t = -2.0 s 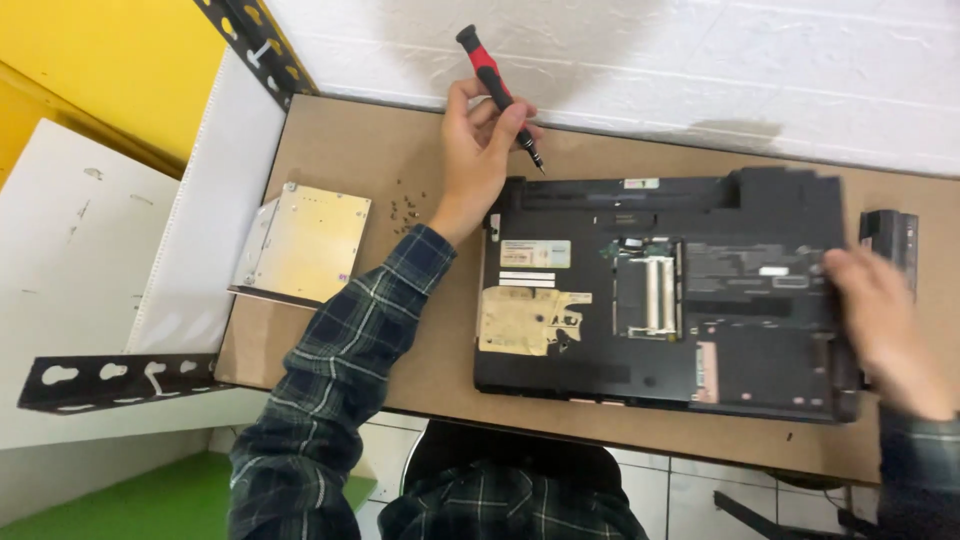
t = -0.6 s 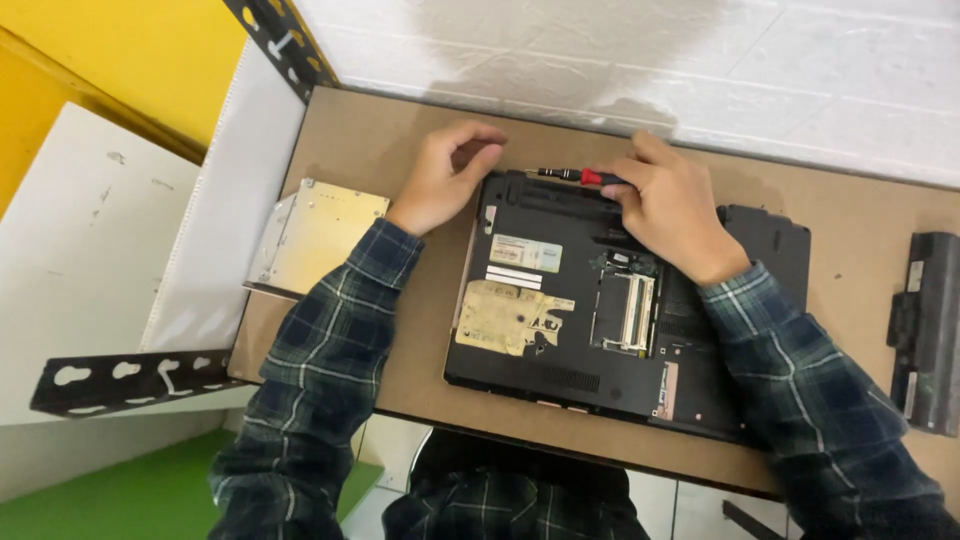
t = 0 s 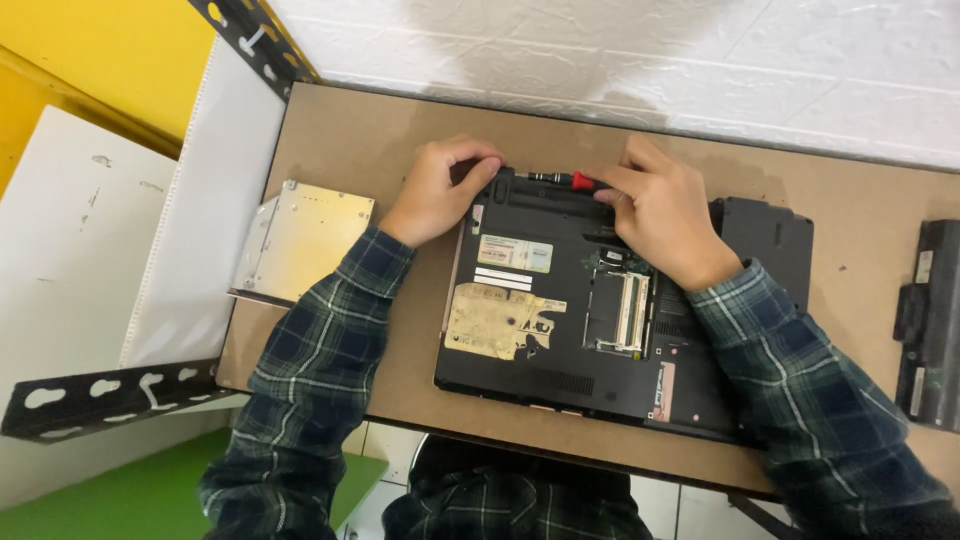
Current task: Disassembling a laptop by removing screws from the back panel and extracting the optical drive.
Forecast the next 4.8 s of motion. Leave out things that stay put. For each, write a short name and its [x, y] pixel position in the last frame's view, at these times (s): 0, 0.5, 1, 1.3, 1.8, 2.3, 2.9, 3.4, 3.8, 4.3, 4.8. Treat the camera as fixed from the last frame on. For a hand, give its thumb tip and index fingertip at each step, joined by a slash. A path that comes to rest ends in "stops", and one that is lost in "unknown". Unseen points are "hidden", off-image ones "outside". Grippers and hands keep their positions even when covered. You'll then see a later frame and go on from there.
right hand: [596, 188]/[592, 184] [595, 190]/[589, 181] [593, 189]/[588, 181] [596, 187]/[590, 181] [597, 187]/[589, 178] [598, 187]/[589, 192] [599, 178]/[594, 178] [588, 175]/[588, 165] [578, 187]/[579, 152] [588, 182]/[591, 177] [580, 178]/[577, 173]

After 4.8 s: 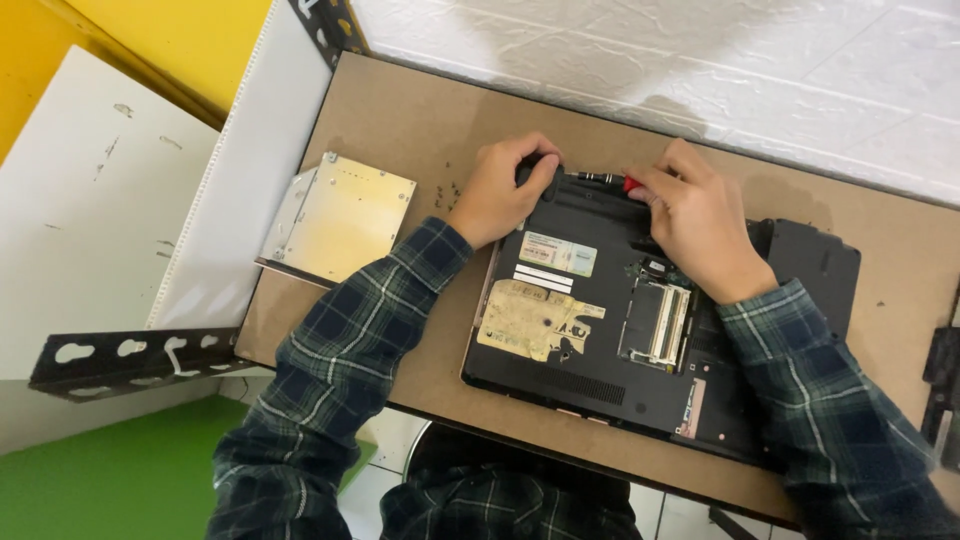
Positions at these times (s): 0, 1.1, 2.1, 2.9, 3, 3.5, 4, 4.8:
red and black screwdriver: [631, 183] [657, 169] [690, 167] [690, 166] [690, 166] [688, 166] [688, 168] [740, 160]
left hand: [555, 152]/[564, 158] [565, 158]/[576, 163] [564, 193]/[546, 208] [568, 194]/[549, 210] [568, 193]/[549, 209] [580, 182]/[574, 186] [566, 183]/[566, 186] [545, 215]/[519, 190]
right hand: [632, 184]/[629, 178] [654, 174]/[653, 168] [689, 170]/[690, 161] [690, 170]/[689, 161] [689, 170]/[688, 162] [689, 173]/[688, 163] [687, 172]/[687, 163] [734, 188]/[739, 161]

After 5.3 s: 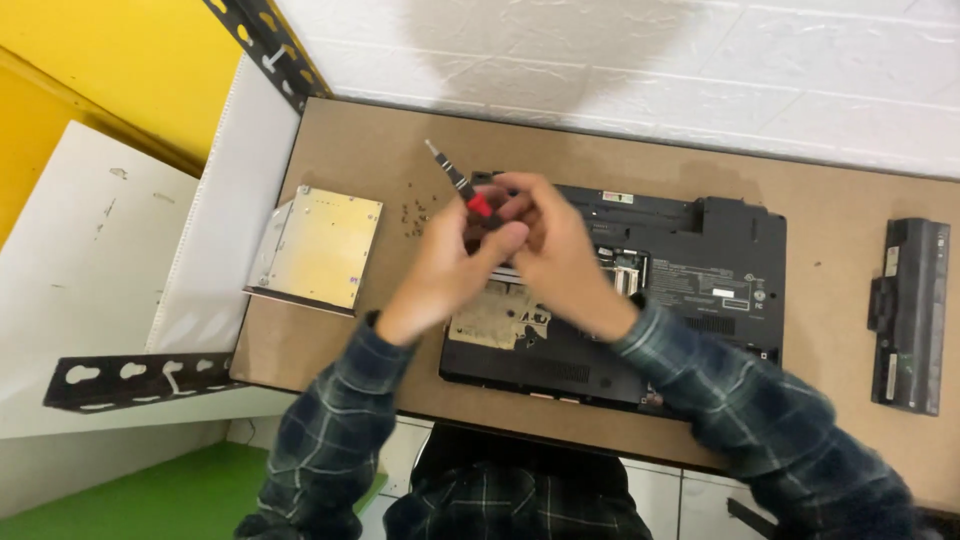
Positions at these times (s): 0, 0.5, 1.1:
red and black screwdriver: [478, 204] [440, 218] [463, 218]
left hand: [488, 198]/[487, 185] [431, 242]/[437, 234] [486, 225]/[463, 213]
right hand: [494, 238]/[494, 176] [724, 269]/[774, 274] [762, 271]/[784, 277]

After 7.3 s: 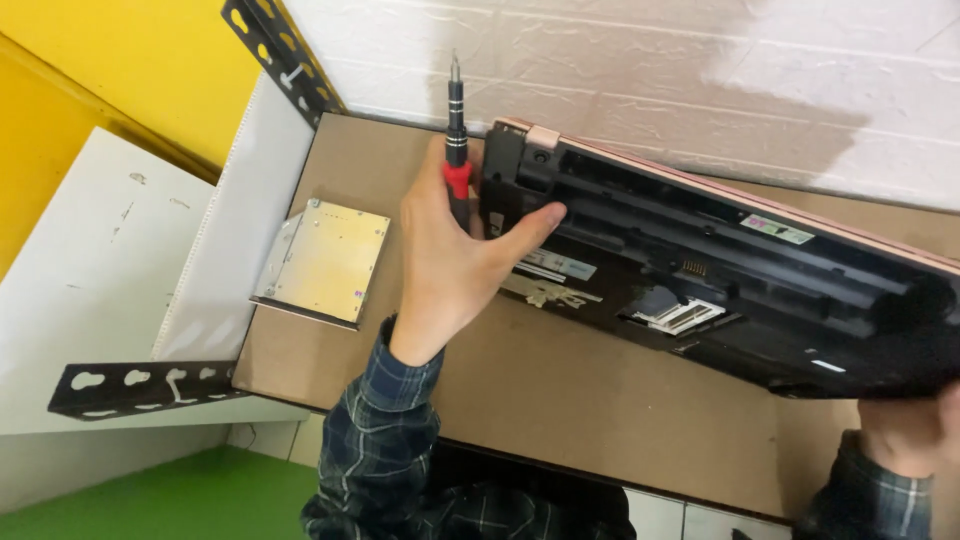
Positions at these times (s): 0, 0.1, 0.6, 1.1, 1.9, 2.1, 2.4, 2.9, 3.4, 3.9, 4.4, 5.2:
black laptop: [713, 278] [714, 284] [716, 290] [709, 285] [719, 266] [716, 269] [712, 273] [708, 273] [671, 311] [636, 337] [631, 340] [613, 353]
red and black screwdriver: [458, 168] [458, 180] [468, 195] [461, 222] [560, 46] [600, 71] [621, 77] [603, 75] [549, 97] [510, 175] [514, 180] [518, 184]
left hand: [560, 205]/[503, 173] [556, 205]/[505, 172] [556, 216]/[492, 206] [456, 245]/[452, 228] outside outside/[624, 33] outside/[678, 5] outside/[633, 50] [560, 67]/[553, 77] [514, 150]/[518, 154] [527, 154]/[530, 163] [534, 146]/[538, 136]

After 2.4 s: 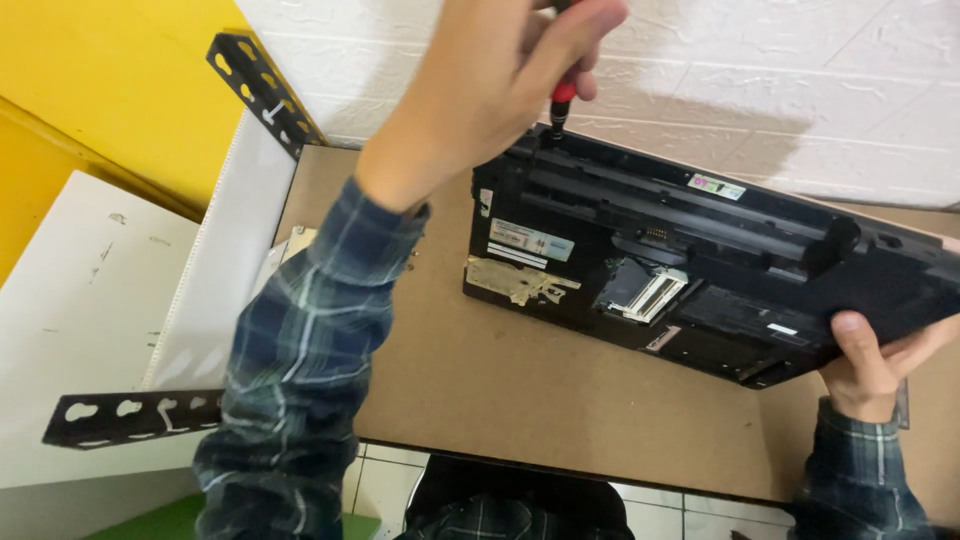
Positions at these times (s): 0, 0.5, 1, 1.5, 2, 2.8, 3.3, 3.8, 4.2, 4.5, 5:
black laptop: [675, 262] [671, 263] [642, 302] [614, 331] [609, 335] [590, 341] [584, 343] [589, 337] [583, 339] stops
red and black screwdriver: [564, 83] [557, 87] [512, 110] [484, 186] [487, 190] [492, 194] [486, 225] [455, 198] stops
left hand: [603, 14]/[604, 21] outside/[580, 64] [519, 82]/[514, 92] [485, 163]/[490, 167] [497, 165]/[501, 174] [504, 158]/[507, 149] [492, 175]/[472, 146] [453, 173]/[441, 151] [457, 173]/[447, 138] [471, 174]/[463, 132] [461, 172]/[453, 141]
right hand: [842, 312]/[936, 254] [835, 278]/[877, 221] [783, 271]/[783, 247] [727, 270]/[726, 263] [722, 270]/[713, 269] [526, 311]/[543, 255] [464, 312]/[511, 288] [438, 340]/[482, 266] [444, 334]/[479, 281] stops

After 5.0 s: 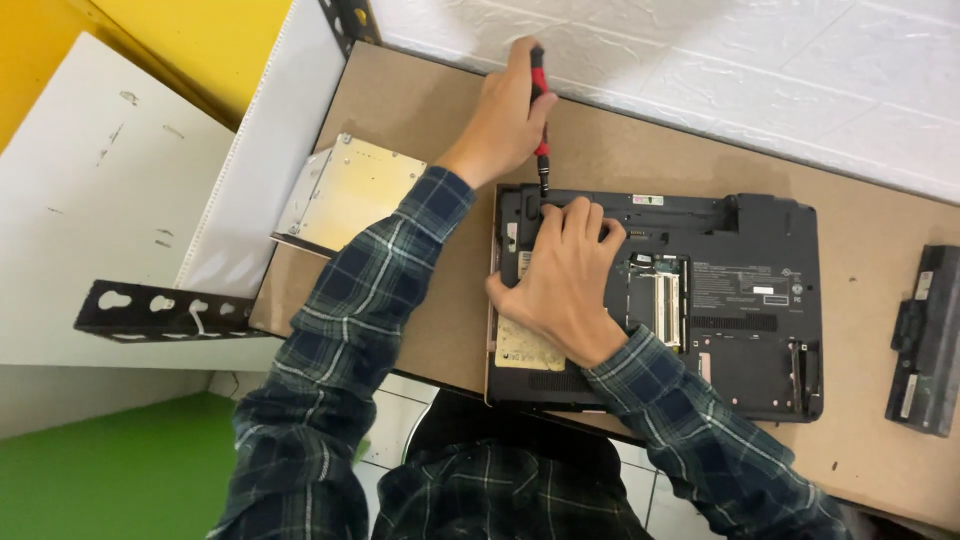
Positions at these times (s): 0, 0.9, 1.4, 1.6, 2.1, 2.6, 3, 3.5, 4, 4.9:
black laptop: [655, 300] [659, 299] [659, 299] [656, 300] [660, 302] [670, 297] [676, 290] [680, 295] stops
red and black screwdriver: [540, 118] [535, 122] [577, 119] [563, 113] [586, 126] [584, 94] [588, 98] [605, 104] [600, 90] [634, 132]
left hand: [549, 94]/[546, 55] [542, 88]/[540, 60] [589, 116]/[612, 56] [576, 98]/[586, 43] [598, 133]/[617, 67] [597, 73]/[601, 23] [596, 75]/[610, 18] [613, 101]/[633, 35] [609, 73]/[611, 25] [630, 147]/[664, 113]
right hand: [502, 271]/[548, 221] [502, 273]/[550, 227] [504, 271]/[551, 235] [503, 273]/[549, 235] [504, 271]/[550, 238] [514, 246]/[563, 220] [523, 242]/[573, 213] [526, 246]/[573, 220] [525, 246]/[576, 221] [502, 238]/[564, 200]

